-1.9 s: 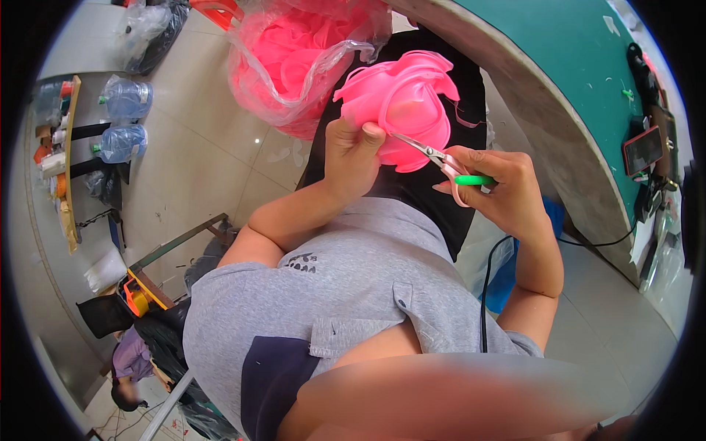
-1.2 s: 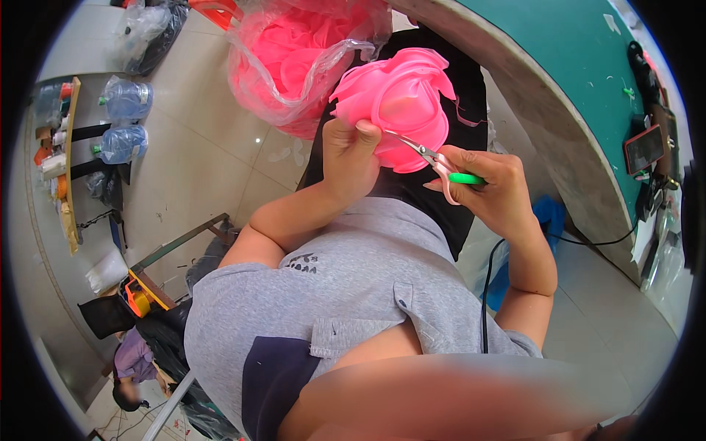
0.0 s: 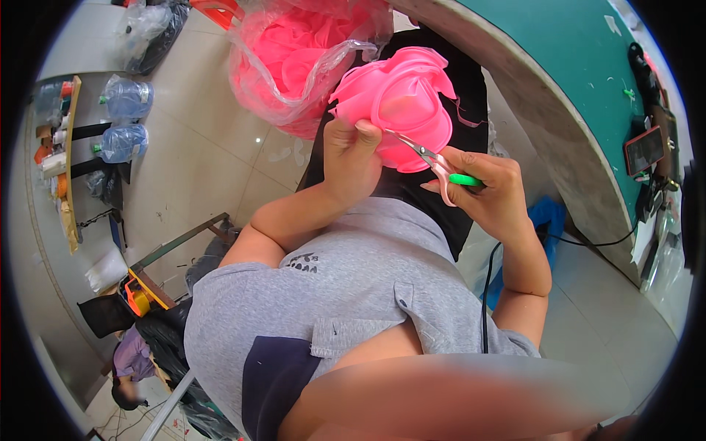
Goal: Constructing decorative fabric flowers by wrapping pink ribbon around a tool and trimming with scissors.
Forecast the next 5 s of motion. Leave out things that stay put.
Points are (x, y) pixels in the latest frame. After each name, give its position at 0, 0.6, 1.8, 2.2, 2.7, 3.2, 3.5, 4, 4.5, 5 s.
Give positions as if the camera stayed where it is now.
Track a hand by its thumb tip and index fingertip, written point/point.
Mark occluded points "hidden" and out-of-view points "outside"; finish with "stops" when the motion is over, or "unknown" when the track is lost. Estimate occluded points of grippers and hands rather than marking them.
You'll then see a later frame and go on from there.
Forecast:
pink molded rubbery piece: (397, 106) (396, 104) (402, 109) (404, 115) (410, 120) (416, 125) (418, 122) (425, 134) (424, 151) (426, 148)
pink-handled scissors: (431, 160) (423, 160) (418, 162) (477, 116) (421, 107) (433, 109) (456, 89) (481, 83) (428, 124) (463, 101)
small green-handled tool: (464, 180) (455, 179) (452, 177) (506, 132) (455, 112) (455, 114) (474, 109) (498, 110) (451, 126) (476, 114)
left hand: (359, 126)/(383, 101) (360, 123)/(383, 112) (370, 137)/(394, 106) (378, 113)/(410, 98) (398, 107)/(423, 115) (392, 101)/(424, 110) (393, 97)/(423, 102) (385, 85)/(422, 87) (401, 103)/(427, 108) (404, 100)/(430, 110)
right hand: (445, 181)/(437, 151) (431, 182)/(425, 152) (420, 187)/(417, 167) (457, 144)/(462, 114) (435, 116)/(439, 91) (445, 118)/(444, 95) (456, 106)/(461, 86) (485, 100)/(485, 83) (450, 123)/(437, 99) (461, 116)/(457, 87)

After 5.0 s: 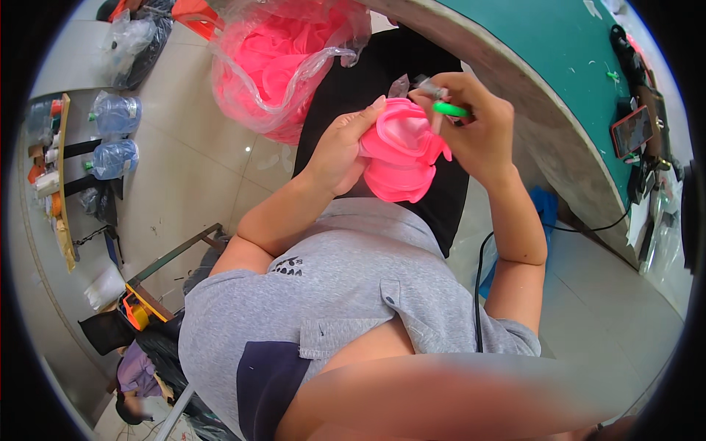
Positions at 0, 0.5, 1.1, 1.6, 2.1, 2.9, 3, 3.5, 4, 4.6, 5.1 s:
pink molded rubbery piece: (402, 148) (403, 159) (401, 156) (405, 149) (406, 149) (400, 138) (400, 138) (408, 143) (411, 139) (411, 156) (408, 168)
pink-handled scissors: (435, 97) (409, 125) (425, 114) (449, 96) (492, 90) (475, 116) (478, 107) (611, 102) (445, 180) (464, 115) (466, 116)
small green-handled tool: (449, 109) (432, 137) (437, 126) (461, 107) (502, 126) (484, 117) (487, 120) (623, 99) (455, 171) (476, 125) (478, 127)
left hand: (376, 101)/(404, 109) (386, 106)/(410, 112) (383, 103)/(411, 116) (383, 99)/(411, 110) (376, 92)/(406, 104) (414, 145)/(409, 101) (412, 147)/(407, 102) (405, 144)/(404, 103) (411, 122)/(422, 106) (415, 124)/(428, 118) (419, 134)/(431, 131)
right hand: (435, 112)/(428, 84) (432, 134)/(413, 108) (430, 124)/(416, 101) (434, 98)/(442, 80) (477, 110)/(476, 85) (450, 123)/(453, 109) (459, 114)/(463, 103) (582, 95)/(590, 81) (431, 192)/(432, 178) (487, 111)/(468, 84) (487, 98)/(465, 85)

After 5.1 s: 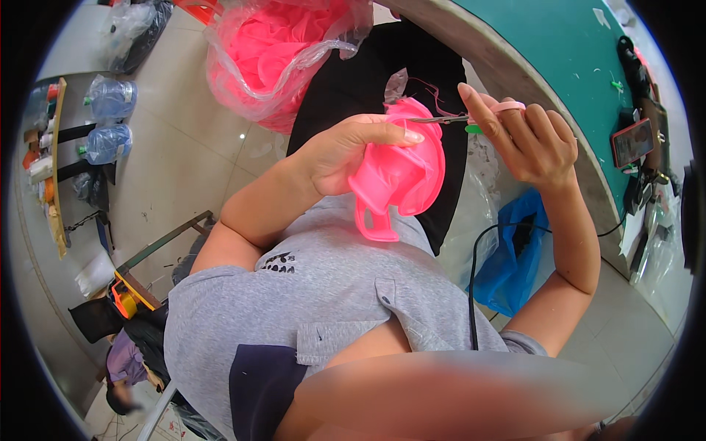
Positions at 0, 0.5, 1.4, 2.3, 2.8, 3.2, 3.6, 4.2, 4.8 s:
pink molded rubbery piece: (399, 168) (397, 174) (394, 180) (394, 126) (387, 122) (386, 125) (383, 127) (380, 117) (457, 124)
pink-handled scissors: (463, 117) (463, 117) (449, 121) (505, 113) (532, 120) (542, 139) (548, 128) (475, 125) (506, 110)
small green-handled tool: (474, 129) (477, 129) (457, 135) (516, 118) (536, 126) (520, 125) (505, 125) (482, 125) (520, 112)
left hand: (412, 133)/(426, 130) (408, 136)/(423, 135) (422, 153)/(433, 147) (392, 139)/(410, 85) (341, 130)/(375, 75) (331, 137)/(369, 73) (325, 137)/(368, 80) (372, 179)/(388, 98) (373, 185)/(389, 167)
right hand: (486, 100)/(464, 85) (492, 90)/(469, 81) (472, 90)/(445, 86) (461, 125)/(479, 101) (484, 120)/(499, 106) (500, 141)/(512, 127) (516, 112)/(525, 108) (448, 126)/(450, 119) (462, 117)/(485, 98)

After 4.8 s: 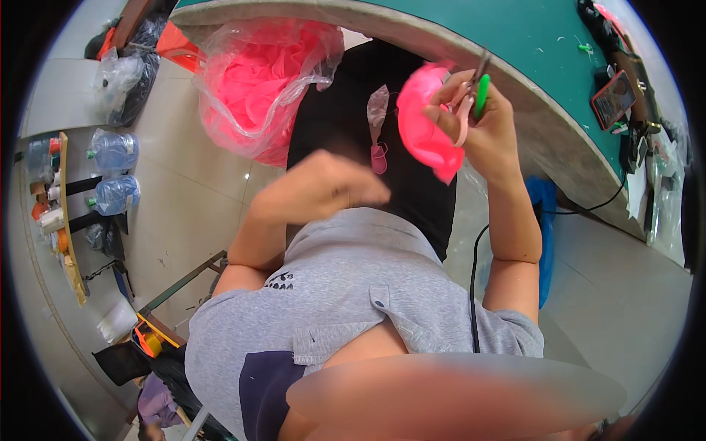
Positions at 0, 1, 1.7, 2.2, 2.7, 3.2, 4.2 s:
pink molded rubbery piece: (428, 121) (385, 176) (375, 182) (378, 186) (379, 188) stops
pink-handled scissors: (469, 97) (468, 117) (437, 120) (442, 121) (445, 120) (446, 119) (438, 115)
small green-handled tool: (482, 95) (481, 116) (458, 135) stops
left hand: (366, 194)/(378, 175) (381, 116)/(401, 141) (381, 117)/(398, 134) (384, 124)/(403, 136) (386, 127)/(399, 140) (385, 125)/(402, 139) (386, 124)/(405, 140)
right hand: (431, 113)/(448, 91) (438, 132)/(445, 110) (458, 111)/(443, 87) (470, 109)/(446, 87) (471, 108)/(448, 86) (471, 108)/(450, 86) (463, 107)/(446, 78)

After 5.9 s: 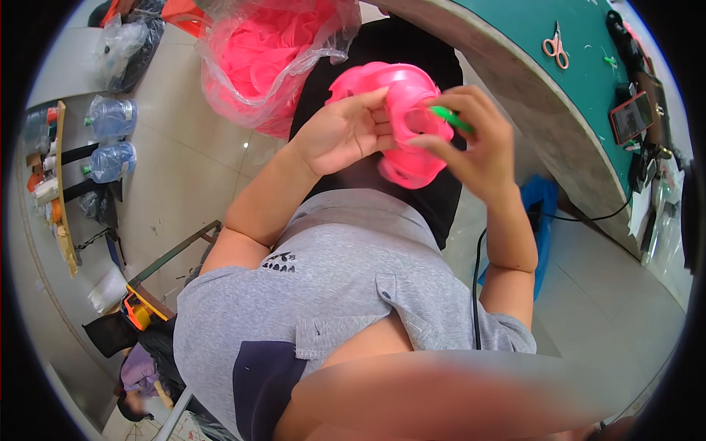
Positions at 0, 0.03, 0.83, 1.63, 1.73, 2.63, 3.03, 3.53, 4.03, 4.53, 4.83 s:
pink molded rubbery piece: (397, 116) (398, 112) (370, 101) (375, 99) (377, 103) (378, 81) (359, 86) (357, 89) (363, 96) (352, 109) (355, 97)
small green-handled tool: (451, 118) (439, 117) (441, 102) (419, 104) (415, 100) hidden hidden (508, 85) (422, 93) (559, 69) (513, 77)
left hand: (380, 88)/(409, 95) (378, 88)/(407, 93) (341, 79)/(357, 60) (352, 85)/(363, 66) (355, 87)/(366, 69) (307, 70)/(321, 52) (280, 72)/(291, 49) (293, 73)/(302, 46) (297, 73)/(321, 46) (295, 87)/(312, 50) (289, 76)/(318, 46)
right hand: (435, 119)/(446, 103) (429, 118)/(442, 100) (417, 111)/(422, 94) (407, 107)/(410, 88) (402, 104)/(405, 86) (645, 137)/(634, 132) (660, 190)/(650, 186) (489, 86)/(483, 81) (405, 103)/(406, 97) (526, 59)/(526, 59) (491, 69)/(495, 64)

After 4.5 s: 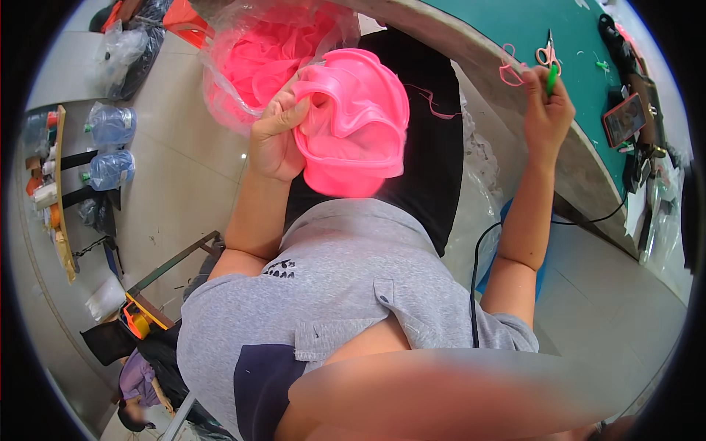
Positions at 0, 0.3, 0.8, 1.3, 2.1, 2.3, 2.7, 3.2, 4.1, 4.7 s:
pink molded rubbery piece: (353, 121) (356, 110) (370, 119) (374, 128) (339, 88) (343, 92) (268, 89) (344, 81) (339, 73) (281, 92)
small green-handled tool: (552, 78) (507, 87) (402, 110) (374, 121) (506, 117) (505, 118) (503, 120) (452, 111) (463, 99) (451, 79)
left hand: (299, 100)/(314, 64) (294, 89)/(321, 60) (366, 109)/(374, 84) (358, 110)/(368, 88) (288, 77)/(293, 48) (291, 85)/(297, 52) (199, 109)/(191, 56) (308, 104)/(302, 31) (350, 127)/(320, 33) (222, 181)/(221, 63)
right hand: (519, 70)/(519, 70) (486, 81)/(489, 76) (404, 112)/(384, 96) (397, 118)/(386, 107) (508, 126)/(515, 120) (506, 123)/(508, 122) (503, 125)/(508, 122) (428, 110)/(427, 91) (446, 99)/(451, 96) (457, 82)/(462, 78)

